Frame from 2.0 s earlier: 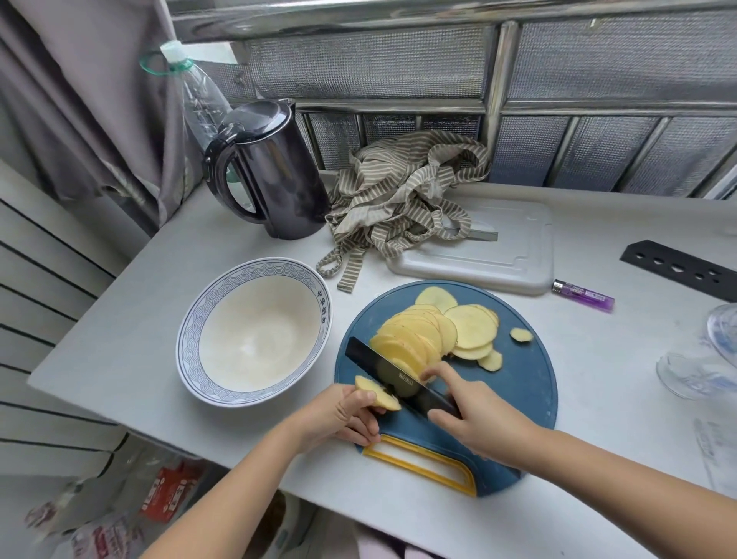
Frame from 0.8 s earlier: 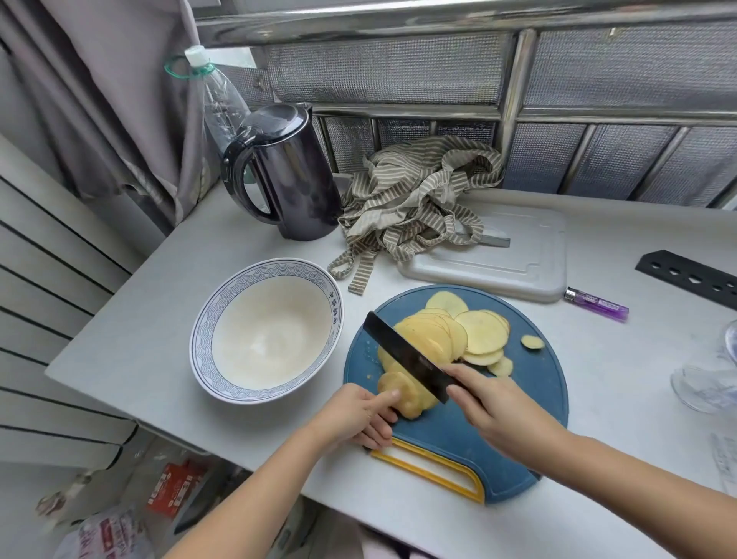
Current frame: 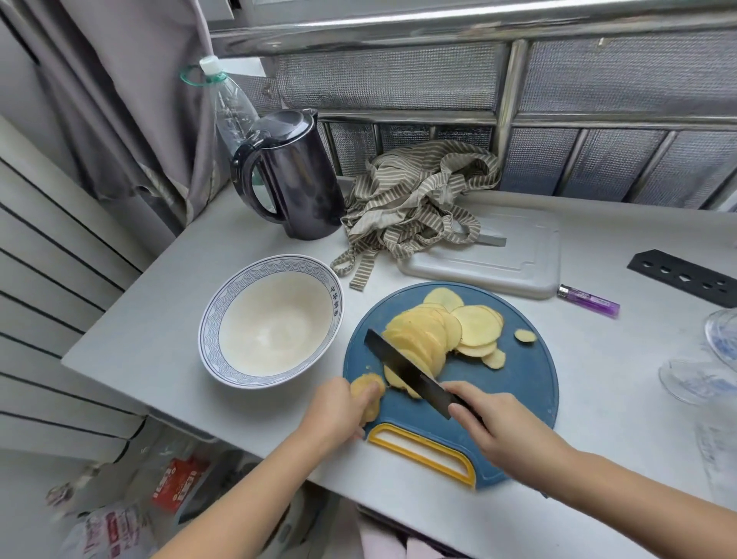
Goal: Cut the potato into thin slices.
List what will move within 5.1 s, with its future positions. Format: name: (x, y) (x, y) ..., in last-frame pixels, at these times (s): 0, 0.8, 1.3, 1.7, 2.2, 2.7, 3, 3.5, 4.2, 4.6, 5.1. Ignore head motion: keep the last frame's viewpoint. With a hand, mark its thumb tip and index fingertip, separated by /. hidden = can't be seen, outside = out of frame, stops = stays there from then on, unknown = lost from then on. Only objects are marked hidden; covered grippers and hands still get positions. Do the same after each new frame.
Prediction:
black kitchen knife: (440, 398) (426, 400) (438, 408) (435, 408) (431, 409) (419, 410) (427, 407) (414, 397) (404, 391) (403, 388) (429, 395)
potato end piece: (368, 395) (381, 391) (380, 388) (382, 388) (379, 388) (378, 390) (380, 385) (381, 383) (382, 386) (381, 382) (384, 378)
left hand: (378, 383)/(361, 409) (388, 391)/(395, 411) (380, 394)/(386, 408) (382, 392)/(389, 406) (379, 390)/(391, 406) (379, 398)/(387, 409) (385, 391)/(391, 404) (387, 391)/(390, 402) (383, 382)/(389, 402) (388, 389)/(390, 406) (389, 374)/(390, 398)
right hand: (447, 402)/(429, 385) (443, 418)/(418, 384) (440, 422)/(461, 433) (450, 428)/(460, 433) (431, 426)/(454, 434) (424, 429)/(443, 437) (426, 425)/(444, 433) (413, 407)/(431, 416) (398, 396)/(413, 407) (396, 388)/(411, 399) (427, 403)/(445, 415)

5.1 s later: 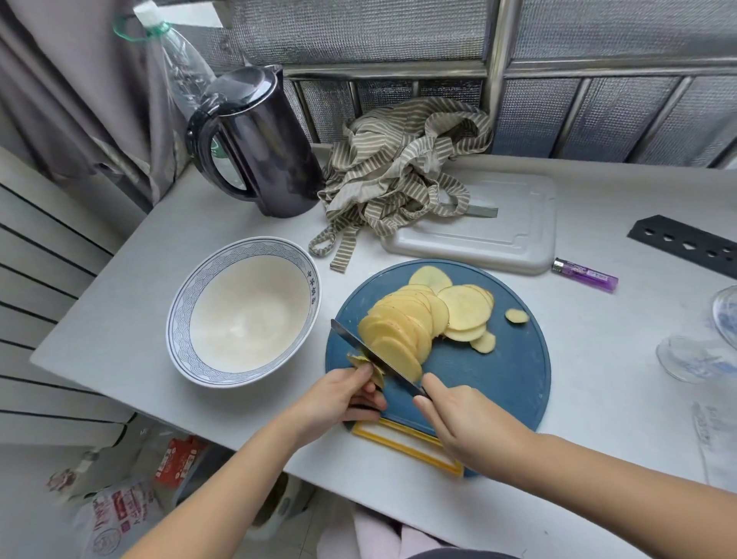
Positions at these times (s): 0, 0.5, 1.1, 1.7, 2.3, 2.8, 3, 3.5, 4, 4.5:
black kitchen knife: (412, 388) (409, 392) (397, 383) (410, 398) (387, 385) (383, 377) (389, 387) (417, 383) (428, 381) (459, 347)
left hand: (371, 364)/(373, 390) (372, 368)/(372, 392) (372, 368)/(373, 393) (372, 369)/(370, 395) (372, 368)/(368, 395) (372, 377)/(374, 394) (371, 371)/(372, 393) (366, 369)/(374, 393) (367, 369)/(375, 394) (372, 369)/(354, 349)
right hand: (411, 397)/(430, 408) (409, 409)/(429, 416) (397, 392)/(415, 403) (408, 409)/(427, 420) (381, 388)/(397, 399) (377, 378)/(388, 386) (379, 392)/(379, 379) (410, 384)/(411, 390) (425, 382)/(439, 399) (460, 355)/(467, 369)

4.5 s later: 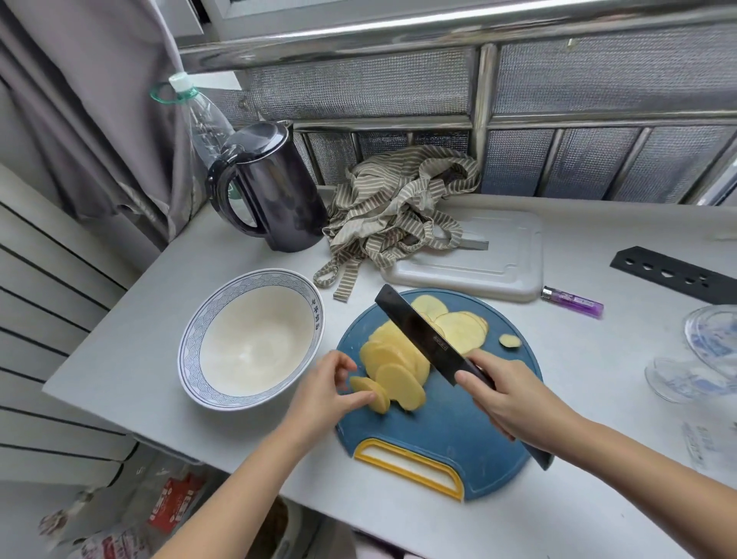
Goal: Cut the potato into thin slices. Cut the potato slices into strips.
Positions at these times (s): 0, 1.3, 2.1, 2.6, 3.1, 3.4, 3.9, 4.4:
black kitchen knife: (454, 367) (520, 404) (539, 385) (529, 373) (509, 374) (504, 373) (524, 361) (550, 365)
potato end piece: (370, 394) (392, 375) (381, 372) (376, 383) (376, 384) (376, 384) hidden hidden
left hand: (373, 392)/(355, 373) (435, 389)/(360, 359) (419, 395)/(349, 350) (400, 420)/(346, 355) (362, 419)/(349, 406) (386, 381)/(363, 374) (450, 378)/(428, 298) (438, 341)/(413, 310)
right hand: (454, 374)/(462, 387) (525, 420)/(533, 438) (541, 394)/(548, 412) (529, 383)/(534, 398) (506, 381)/(512, 396) (502, 380)/(505, 395) (523, 372)/(527, 387) (550, 378)/(554, 394)

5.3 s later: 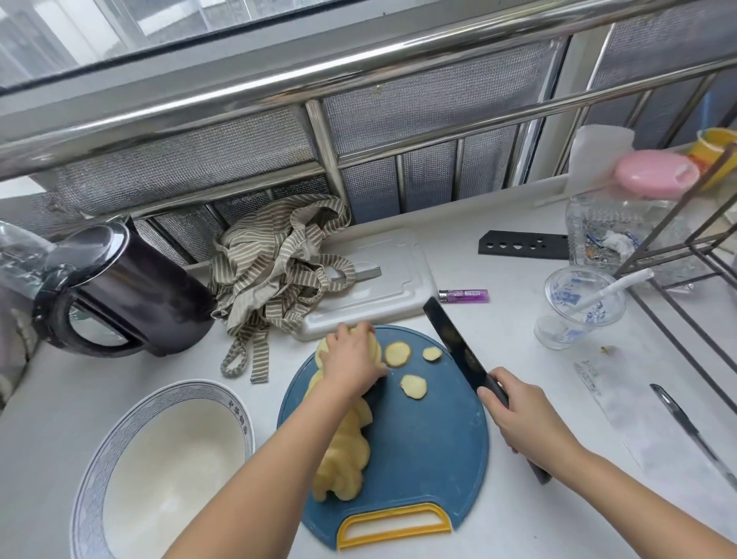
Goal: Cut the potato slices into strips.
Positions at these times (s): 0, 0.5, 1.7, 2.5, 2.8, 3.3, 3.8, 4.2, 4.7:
black kitchen knife: (478, 378) (466, 383) (457, 425) (484, 416) (512, 418) (521, 432) (509, 423) (472, 421) (497, 440)
thick stack of potato slices: (341, 467) (341, 467) (342, 486) (375, 437) (433, 431) (440, 429) (446, 422) (428, 430) (444, 431)
small potato slice: (413, 386) (413, 386) (413, 386) (413, 386) (413, 386) (413, 386) (389, 375) stops
tiny potato end slice: (432, 354) (432, 354) (432, 354) (432, 354) (432, 354) (432, 354) (432, 354) (408, 366) (408, 367)
left hand: (383, 365)/(370, 330) (375, 407)/(351, 340) (341, 507)/(331, 455) (391, 446)/(368, 426) (445, 437)/(414, 413) (444, 453)/(430, 386) (456, 433)/(422, 382) (444, 453)/(400, 391) (444, 449)/(411, 388)
right hand: (480, 388)/(489, 401) (469, 393)/(478, 404) (462, 437)/(472, 451) (489, 429)/(499, 442) (516, 432)/(525, 446) (525, 445)/(532, 456) (514, 432)/(524, 447) (475, 431)/(485, 439) (500, 453)/(507, 462)

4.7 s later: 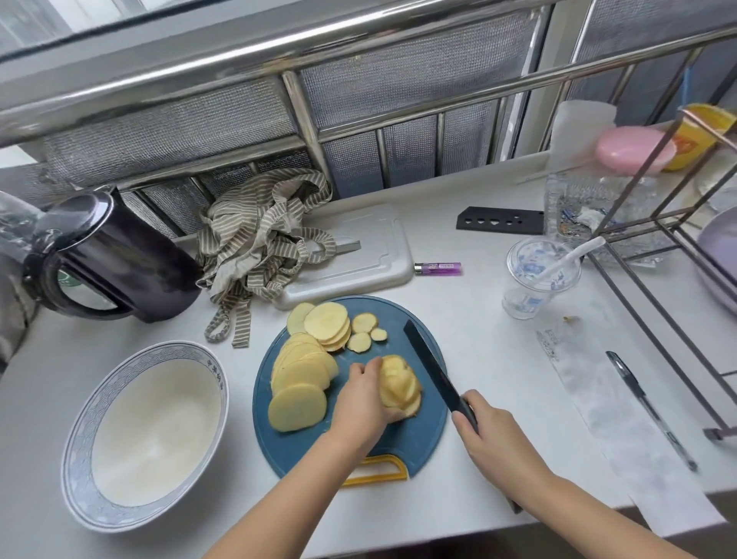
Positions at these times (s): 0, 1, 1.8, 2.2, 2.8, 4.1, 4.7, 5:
black kitchen knife: (453, 398) (433, 408) (437, 412) (439, 406) (438, 402) (423, 415) (422, 422) (421, 426)
thick stack of potato slices: (398, 386) (397, 384) (403, 386) (410, 380) (410, 382) (408, 377) (412, 379) (412, 383)
left hand: (406, 407)/(380, 353) (413, 405)/(389, 365) (411, 417)/(387, 355) (418, 400)/(409, 343) (408, 349)/(404, 326) (409, 370)/(404, 354) (411, 371)/(404, 362) (408, 372)/(404, 366)
right hand: (454, 409)/(460, 418) (433, 427)/(435, 421) (434, 428)/(440, 422) (426, 426)/(437, 411) (427, 422)/(433, 421) (419, 426)/(430, 415) unknown

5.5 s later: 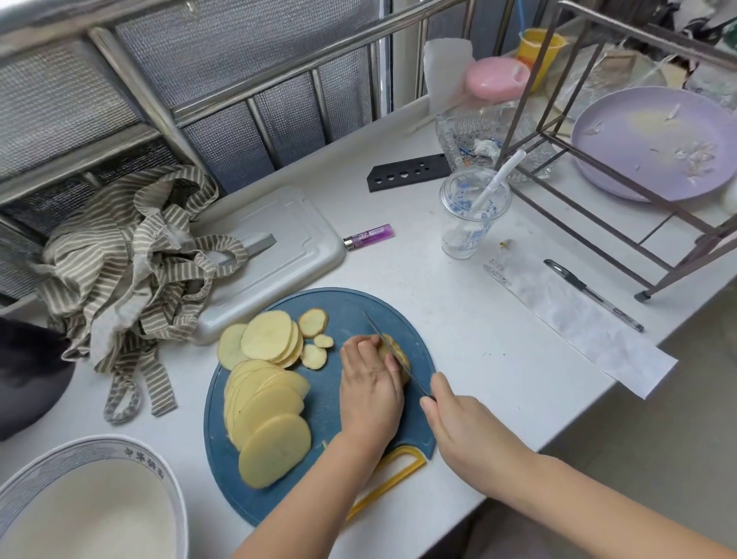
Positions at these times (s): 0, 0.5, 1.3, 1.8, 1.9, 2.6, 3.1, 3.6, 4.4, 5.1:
black kitchen knife: (419, 384) (416, 370) (425, 392) (415, 385) (414, 385) (406, 368) (414, 374) (413, 385) stops
left hand: (385, 351)/(378, 347) (388, 350)/(376, 342) (384, 352)/(371, 342) (383, 352)/(371, 347) (382, 352)/(371, 346) (384, 355)/(373, 348) (376, 352)/(363, 332) (378, 355)/(368, 343) (377, 355)/(371, 362) (375, 357)/(370, 350)
right hand: (420, 399)/(433, 407) (416, 379)/(432, 393) (420, 399)/(437, 422) (419, 391)/(435, 416) (416, 394)/(429, 417) (405, 376)/(414, 396) (421, 374)/(437, 400) (417, 391)/(432, 418) (406, 386)/(409, 412) (413, 378)/(425, 408)

